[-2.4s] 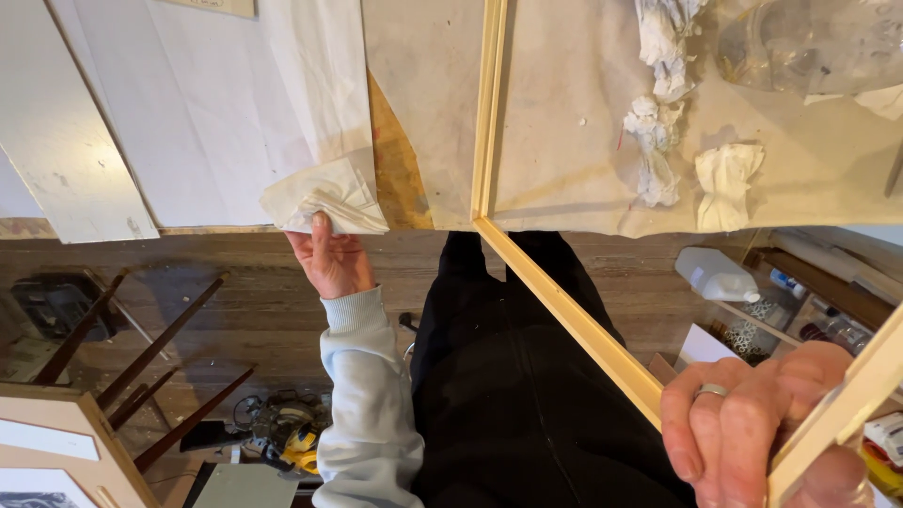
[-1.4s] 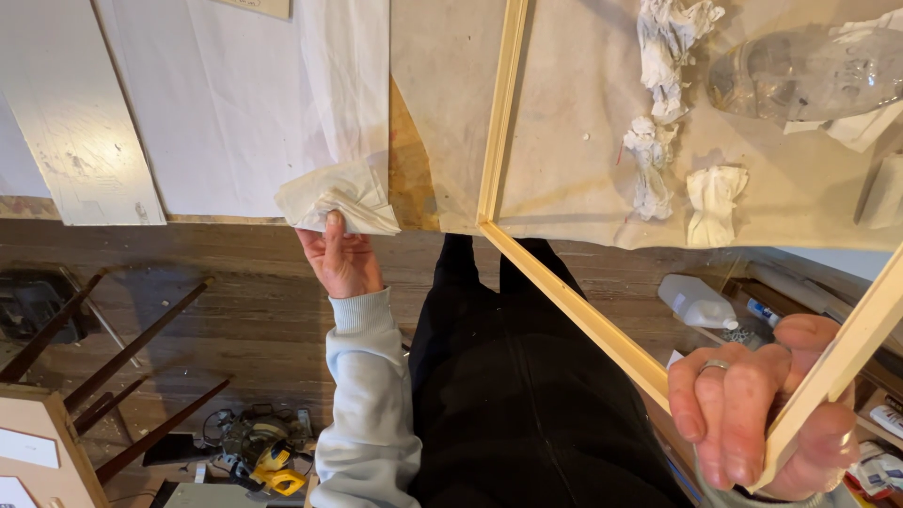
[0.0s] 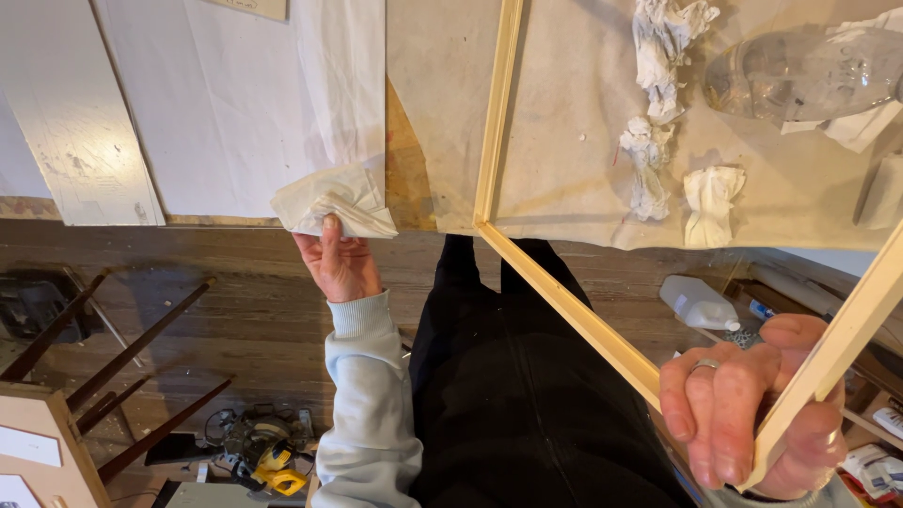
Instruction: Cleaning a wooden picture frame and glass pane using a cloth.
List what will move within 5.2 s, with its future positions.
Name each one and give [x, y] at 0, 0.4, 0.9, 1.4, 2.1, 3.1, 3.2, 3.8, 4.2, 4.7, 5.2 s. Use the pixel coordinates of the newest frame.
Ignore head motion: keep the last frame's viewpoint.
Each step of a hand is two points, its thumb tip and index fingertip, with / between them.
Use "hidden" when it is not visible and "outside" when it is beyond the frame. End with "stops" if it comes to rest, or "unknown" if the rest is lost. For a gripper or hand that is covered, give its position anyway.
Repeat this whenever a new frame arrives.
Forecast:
light wooden picture frame: [691, 148] [691, 147] [691, 146] [695, 148] [699, 148] [697, 148] [698, 148] [689, 156] [689, 165] [698, 181] [634, 160]
clear glass pane: [322, 92] [322, 91] [321, 93] [322, 91] [321, 88] [319, 93] [319, 92] [319, 97] [320, 101] [296, 107] [253, 122]
folded white cloth: [334, 203] [334, 202] [334, 203] [336, 206] [338, 202] [337, 205] [337, 205] [336, 205] [336, 205] [311, 222] [275, 233]
left hand: [329, 221]/[300, 202] [329, 220]/[300, 202] [328, 222]/[298, 200] [331, 224]/[303, 204] [331, 219]/[306, 202] [333, 221]/[300, 201] [333, 221]/[299, 201] [331, 222]/[301, 204] [331, 221]/[305, 204] [305, 240]/[270, 217] [270, 257]/[241, 236]
right hand: [845, 426]/[778, 317] [845, 432]/[776, 322] [835, 425]/[772, 323] [823, 425]/[769, 322] [817, 413]/[751, 319] [802, 419]/[733, 313] [799, 414]/[738, 302] [813, 398]/[807, 258] [827, 403]/[819, 262] [871, 342]/[846, 251] [800, 296]/[762, 227]

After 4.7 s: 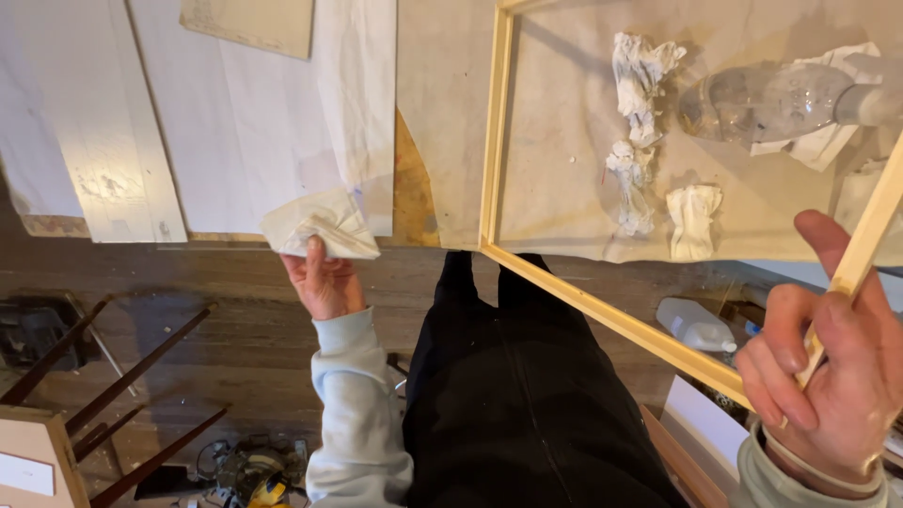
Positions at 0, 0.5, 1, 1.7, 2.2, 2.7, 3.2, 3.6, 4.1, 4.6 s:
light wooden picture frame: [677, 167] [620, 155] [647, 165] [683, 182] [683, 228] [728, 229] [666, 225] [663, 179] [722, 172] [638, 164]
clear glass pane: [310, 120] [270, 133] [285, 133] [249, 147] [231, 188] [243, 185] [260, 187] [252, 197] [263, 185] [349, 169]
folded white cloth: [320, 227] [286, 238] [297, 237] [253, 256] [155, 286] [189, 276] [201, 277] [202, 278] [175, 270] [257, 209]
left hand: [315, 243]/[282, 222] [281, 260]/[254, 240] [291, 255]/[263, 236] [243, 266]/[218, 245] [131, 288]/[120, 261] [170, 284]/[150, 254] [184, 284]/[165, 255] [188, 287]/[167, 256] [154, 277]/[135, 243] [239, 210]/[235, 171]
right hand: [841, 299]/[813, 221] [779, 272]/[740, 211] [803, 287]/[765, 220] [846, 357]/[806, 264] [853, 386]/[797, 240] [888, 352]/[897, 145] [793, 379]/[739, 293] [618, 341]/[634, 317] [855, 260]/outside [778, 126]/outside

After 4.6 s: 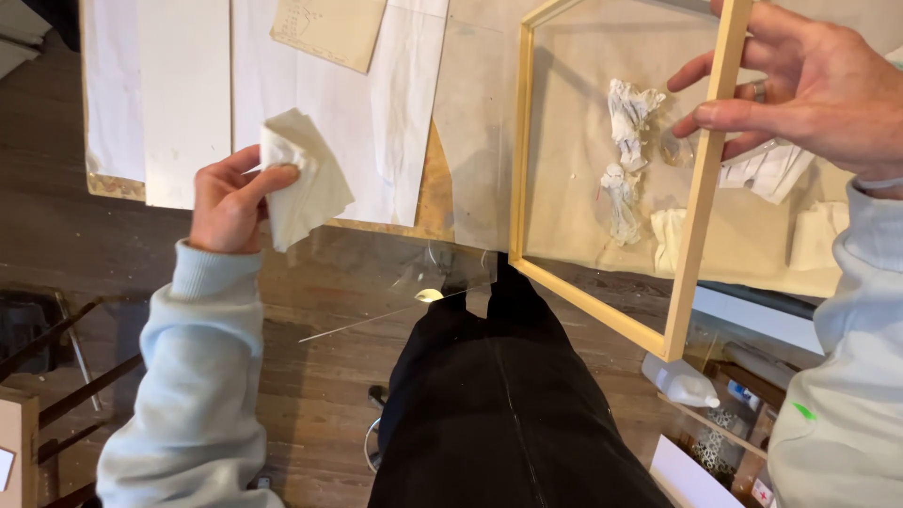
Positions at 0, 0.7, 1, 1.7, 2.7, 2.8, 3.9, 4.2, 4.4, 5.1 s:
light wooden picture frame: [614, 148] [606, 127] [605, 140] [607, 124] [612, 125] [612, 122] [602, 120] [590, 120] [576, 128] [568, 114]
clear glass pane: [381, 155] [407, 130] [407, 142] [408, 139] [412, 140] [413, 137] [415, 133] [434, 129] [457, 136] [550, 121]
folded white cloth: [301, 176] [335, 142] [334, 134] [329, 135] [333, 137] [333, 138] [340, 138] [380, 136] [420, 136] [540, 126]
left hand: [287, 173]/[289, 144] [325, 135]/[328, 112] [323, 130]/[325, 105] [317, 130]/[320, 110] [322, 130]/[325, 108] [322, 132]/[325, 110] [331, 131]/[331, 107] [373, 124]/[376, 103] [416, 120]/[422, 103] [533, 107]/[539, 109]
right hand: [709, 112]/[700, 7] [694, 93]/[684, 48] [700, 100]/[685, 95] [697, 92]/[701, 77] [688, 72]/[697, 33] [689, 74]/[702, 24] [672, 71]/[700, 13] [639, 89]/[693, 19] [619, 122]/[658, 29] [608, 136]/[624, 51]

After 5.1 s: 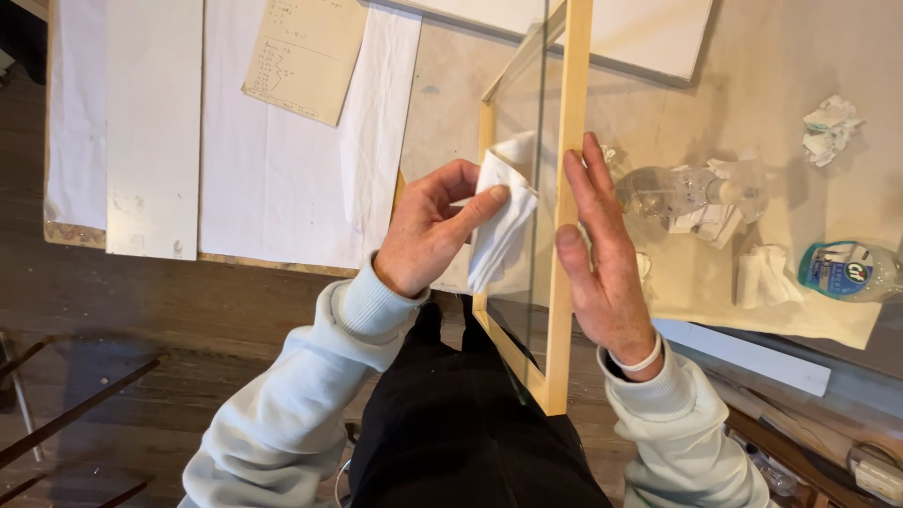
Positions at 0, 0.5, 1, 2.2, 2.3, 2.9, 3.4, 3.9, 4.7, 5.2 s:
light wooden picture frame: [525, 205] [563, 212] [576, 215] [515, 196] [512, 202] [515, 226] [521, 247] [525, 253] [506, 213] [512, 216]
clear glass pane: [511, 205] [563, 212] [576, 215] [515, 196] [512, 202] [515, 226] [521, 247] [525, 253] [506, 213] [512, 216]
folded white cloth: [502, 209] [403, 261] [473, 269] [348, 270] [354, 272] [364, 296] [372, 305] [368, 309] [347, 299] [346, 286]
left hand: [496, 193]/[502, 193] [398, 216]/[426, 234] [470, 227]/[475, 228] [341, 243]/[361, 219] [353, 252]/[361, 226] [373, 274]/[374, 247] [383, 286]/[386, 263] [378, 293]/[380, 269] [359, 284]/[367, 242] [359, 273]/[369, 227]
right hand: [559, 227]/[571, 155] [632, 240]/[655, 177] [678, 225]/[702, 173] [685, 220]/[704, 153] [680, 232]/[700, 165] [670, 263]/[696, 205] [672, 299]/[704, 245] [669, 296]/[701, 241] [656, 244]/[665, 191] [655, 243]/[666, 186]

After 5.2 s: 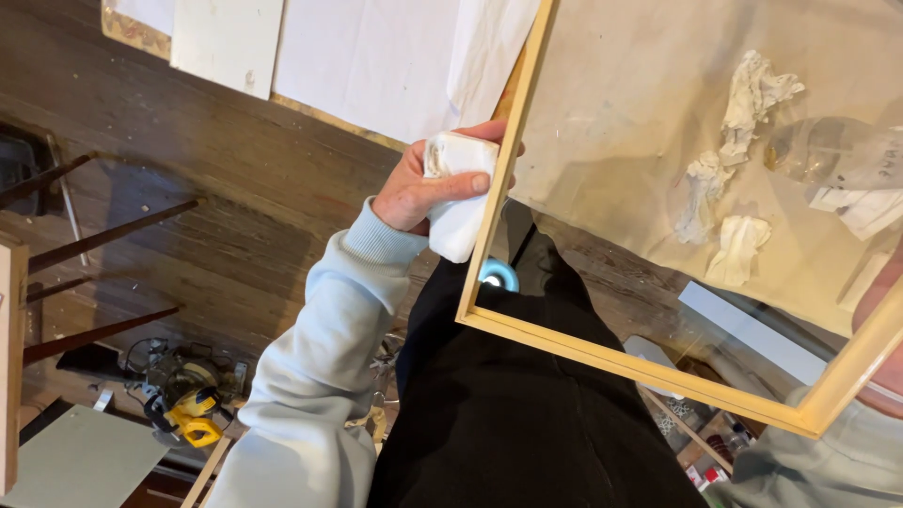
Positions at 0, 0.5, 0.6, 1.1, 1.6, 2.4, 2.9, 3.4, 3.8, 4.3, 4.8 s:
light wooden picture frame: [713, 162] [662, 138] [642, 145] [602, 125] [597, 123] [590, 115] [565, 121] [557, 118] stops
clear glass pane: [713, 162] [662, 138] [642, 145] [602, 125] [597, 123] [590, 115] [565, 121] [557, 118] stops
folded white cloth: [460, 195] [436, 169] [440, 170] [447, 135] [451, 133] [451, 121] [449, 295] [476, 278] stops
left hand: [485, 183]/[504, 126] [462, 153]/[469, 113] [468, 152]/[474, 117] [473, 124]/[471, 98] [480, 119]/[463, 98] [473, 111]/[460, 84] [468, 266]/[476, 263] [491, 242]/[494, 228] stops
right hand: outside [862, 200]/outside [811, 189]/[863, 132] [706, 181]/[737, 137] [696, 172]/[726, 134] [688, 190]/[709, 159] [627, 274]/[604, 258] [618, 265]/[605, 244] [613, 261]/[602, 243] stops

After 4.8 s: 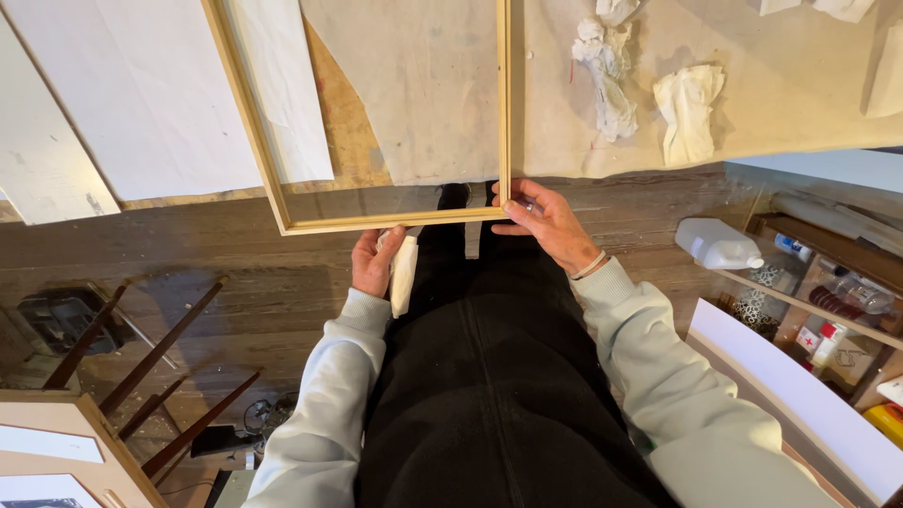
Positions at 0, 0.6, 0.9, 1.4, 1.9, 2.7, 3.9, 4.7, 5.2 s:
folded white cloth: [402, 272] [403, 273] [403, 274] [407, 288] [403, 293] [405, 293] [409, 280] stops
left hand: [397, 232]/[398, 218] [399, 234]/[399, 219] [396, 237]/[396, 222] [396, 250]/[396, 235] [395, 256]/[396, 241] [397, 254]/[397, 240] [407, 243]/[407, 232] stops
right hand: [506, 204]/[494, 191] [507, 205]/[495, 190] [515, 205]/[509, 190] outside outside outside [518, 187]/[512, 169] [512, 190]/[501, 174] [512, 191]/[500, 176]

